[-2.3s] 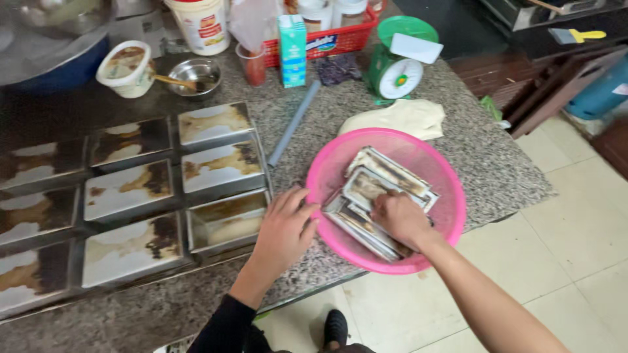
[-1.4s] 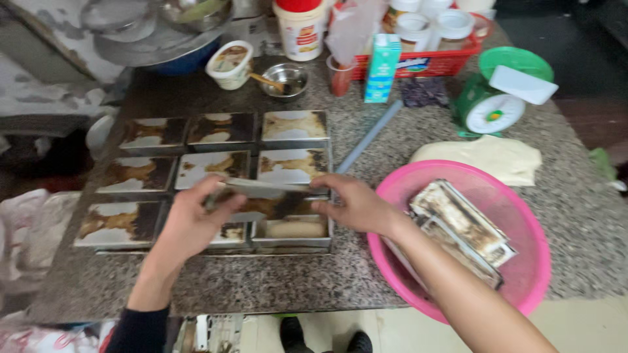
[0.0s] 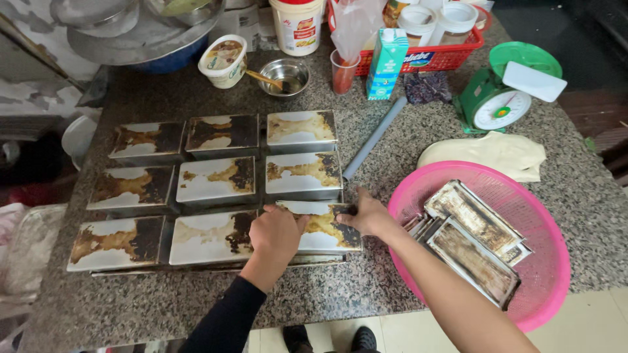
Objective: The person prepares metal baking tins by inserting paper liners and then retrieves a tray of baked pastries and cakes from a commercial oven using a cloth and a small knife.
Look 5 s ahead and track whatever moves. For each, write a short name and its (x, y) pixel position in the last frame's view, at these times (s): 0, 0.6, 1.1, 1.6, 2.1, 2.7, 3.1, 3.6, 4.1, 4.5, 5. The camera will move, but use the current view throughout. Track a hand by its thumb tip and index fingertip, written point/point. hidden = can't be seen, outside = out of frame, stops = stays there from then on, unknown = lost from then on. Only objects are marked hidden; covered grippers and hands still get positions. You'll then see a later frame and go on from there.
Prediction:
stained metal loaf tin lid: (319, 227) (313, 229) (183, 147) stops
tray of lidded loaf tins: (216, 186) (216, 186) (216, 186) (224, 191) (213, 233) (164, 248) (138, 227) (140, 221) (121, 215) (127, 198) (127, 198)
pink plastic basket of tin lids: (478, 243) (478, 243) (478, 243) (478, 243) (478, 243) (478, 243) (478, 243) (478, 243) (478, 243) (468, 242) (527, 274)
left hand: (308, 220)/(276, 222) (297, 245)/(286, 229) (154, 289)/(156, 287) (186, 263)/(190, 268) (200, 321)/(206, 327) outside/(217, 347) outside outside (153, 342)/(168, 352) (326, 287)/(322, 278) (462, 311)/(458, 303)
right hand: (337, 220)/(360, 187) (332, 218)/(352, 182) (220, 205)/(226, 198) (244, 280)/(245, 277) (293, 304)/(289, 297) (264, 272)/(258, 267) (235, 223)/(230, 213) (227, 225)/(221, 220) (244, 209)/(246, 192) (515, 246)/(564, 238) (565, 327)/(548, 316)

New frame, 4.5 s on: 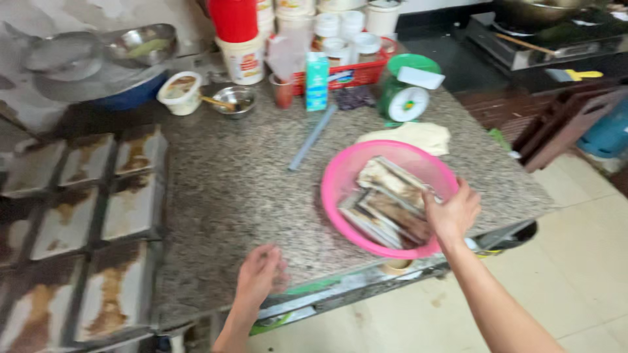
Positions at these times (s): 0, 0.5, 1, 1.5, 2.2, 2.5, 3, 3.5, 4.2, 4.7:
pink plastic basket of tin lids: (391, 199) (438, 213) (591, 304) (490, 330) (430, 270) (496, 287) (496, 287) hidden hidden hidden
left hand: (276, 249)/(275, 249) (396, 256)/(394, 253) (506, 324)/(489, 308) (435, 352)/(427, 345) (399, 271)/(399, 274) (464, 299)/(457, 292) outside outside unknown
right hand: (424, 195)/(454, 179) (475, 253)/(465, 250) outside outside (467, 304)/(460, 303) (487, 314)/(472, 314) outside outside unknown

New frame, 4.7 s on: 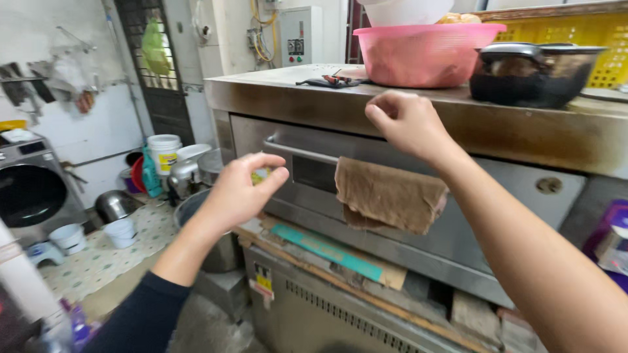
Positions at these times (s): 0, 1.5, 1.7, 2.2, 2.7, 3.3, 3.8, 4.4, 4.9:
dark gray pot holder: (329, 83) (284, 172) (309, 192) (310, 173) (293, 266) (250, 271) (278, 181) (297, 201) (313, 289)
black pliers with red handles: (336, 78) (381, 165) (394, 187) (407, 229) (364, 229) (390, 229) (431, 224) (432, 228) (411, 283)
steel oven door with bar handle: (388, 191) (388, 191) (388, 191) (353, 182) (330, 227) (303, 215) stops
baking tray of cupcakes and round cakes: hidden hidden hidden hidden (382, 175) (382, 175) (412, 177) (407, 180) (380, 199)
left hand: (285, 173)/(280, 163) (279, 154)/(283, 153) (296, 177)/(307, 176) (299, 164)/(309, 156) (283, 245)/(293, 241) (245, 263)/(251, 260) (270, 170)/(277, 168) (285, 184)/(298, 186) (297, 270)/(313, 270)
right hand: (370, 110)/(373, 107) (373, 166)/(369, 185) (384, 188)/(379, 216) (405, 231)/(396, 260) (365, 217)/(355, 254) (395, 217)/(394, 236) (431, 215)/(432, 228) (429, 218)/(432, 231) (409, 271)/(424, 294)

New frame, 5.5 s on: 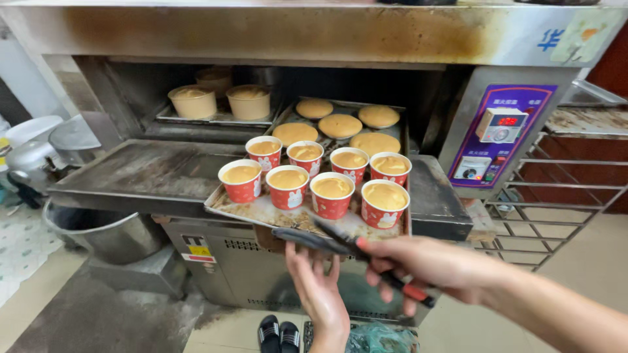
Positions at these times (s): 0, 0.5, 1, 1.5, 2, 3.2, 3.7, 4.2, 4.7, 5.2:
dark gray pot holder: (309, 241) (345, 238) (251, 287) (171, 259) (132, 251) (346, 253) (329, 297) (265, 250) (185, 260) (225, 207)
black pliers with red handles: (368, 258) (466, 179) (428, 194) (449, 275) (391, 313) (494, 205) (593, 313) outside (397, 352) (364, 187)
baking tray of cupcakes and round cakes: (322, 165) (327, 169) (291, 194) (290, 211) (278, 207) (331, 203) (360, 250) (355, 271) (306, 242) (324, 136)
left hand: (296, 262)/(292, 240) (350, 240)/(334, 234) (253, 291)/(248, 281) (164, 254)/(169, 259) (129, 254)/(127, 254) (351, 255)/(342, 257) (332, 299)/(329, 291) (261, 254)/(271, 254) (174, 265)/(183, 260) (212, 209)/(223, 198)
right hand: (364, 239)/(388, 273) (456, 162)/(474, 185) (421, 185)/(439, 202) (441, 264)/(462, 293) (389, 303)/(401, 338) (487, 201)/(513, 218) (583, 308)/outside outside (398, 333)/outside (365, 177)/(374, 188)

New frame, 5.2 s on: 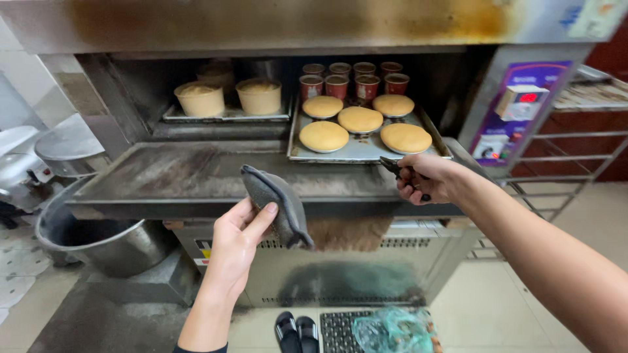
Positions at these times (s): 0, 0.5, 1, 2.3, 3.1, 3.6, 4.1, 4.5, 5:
dark gray pot holder: (278, 204) (299, 131) (279, 133) (236, 178) (136, 25) outside outside hidden hidden
black pliers with red handles: (400, 174) (388, 129) (380, 125) (291, 81) outside outside outside hidden hidden
steel oven door with bar handle: (270, 178) (270, 178) (270, 178) (283, 146) (263, 96) (263, 96) (263, 96) (263, 96) hidden
baking tray of cupcakes and round cakes: (361, 126) (359, 92) (352, 93) (352, 93) hidden hidden hidden hidden hidden
left hand: (272, 206)/(277, 195) (291, 146)/(296, 141) (267, 152)/(270, 151) (221, 179)/(231, 160) (169, 79)/(139, 54) outside (198, 14)/outside (515, 192)/(545, 153) unknown
right hand: (399, 164)/(412, 174) (384, 122)/(395, 127) (377, 118)/(387, 124) (303, 100)/(312, 109) (299, 18)/(307, 34) outside outside (518, 145)/(460, 135) unknown

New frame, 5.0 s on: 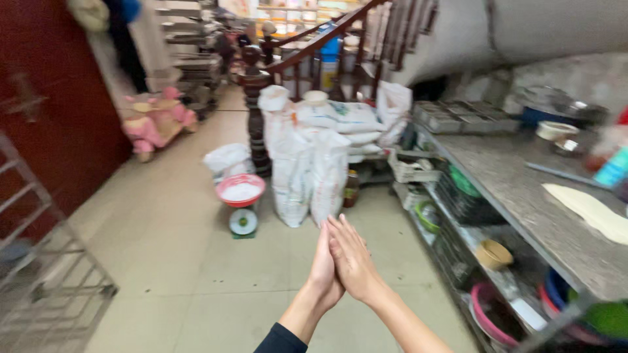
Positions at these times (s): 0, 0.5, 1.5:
left hand: (322, 227)/(352, 227) (414, 166)/(423, 176) (547, 150)/(552, 157)
right hand: (330, 242)/(327, 219) (488, 211)/(509, 201) outside

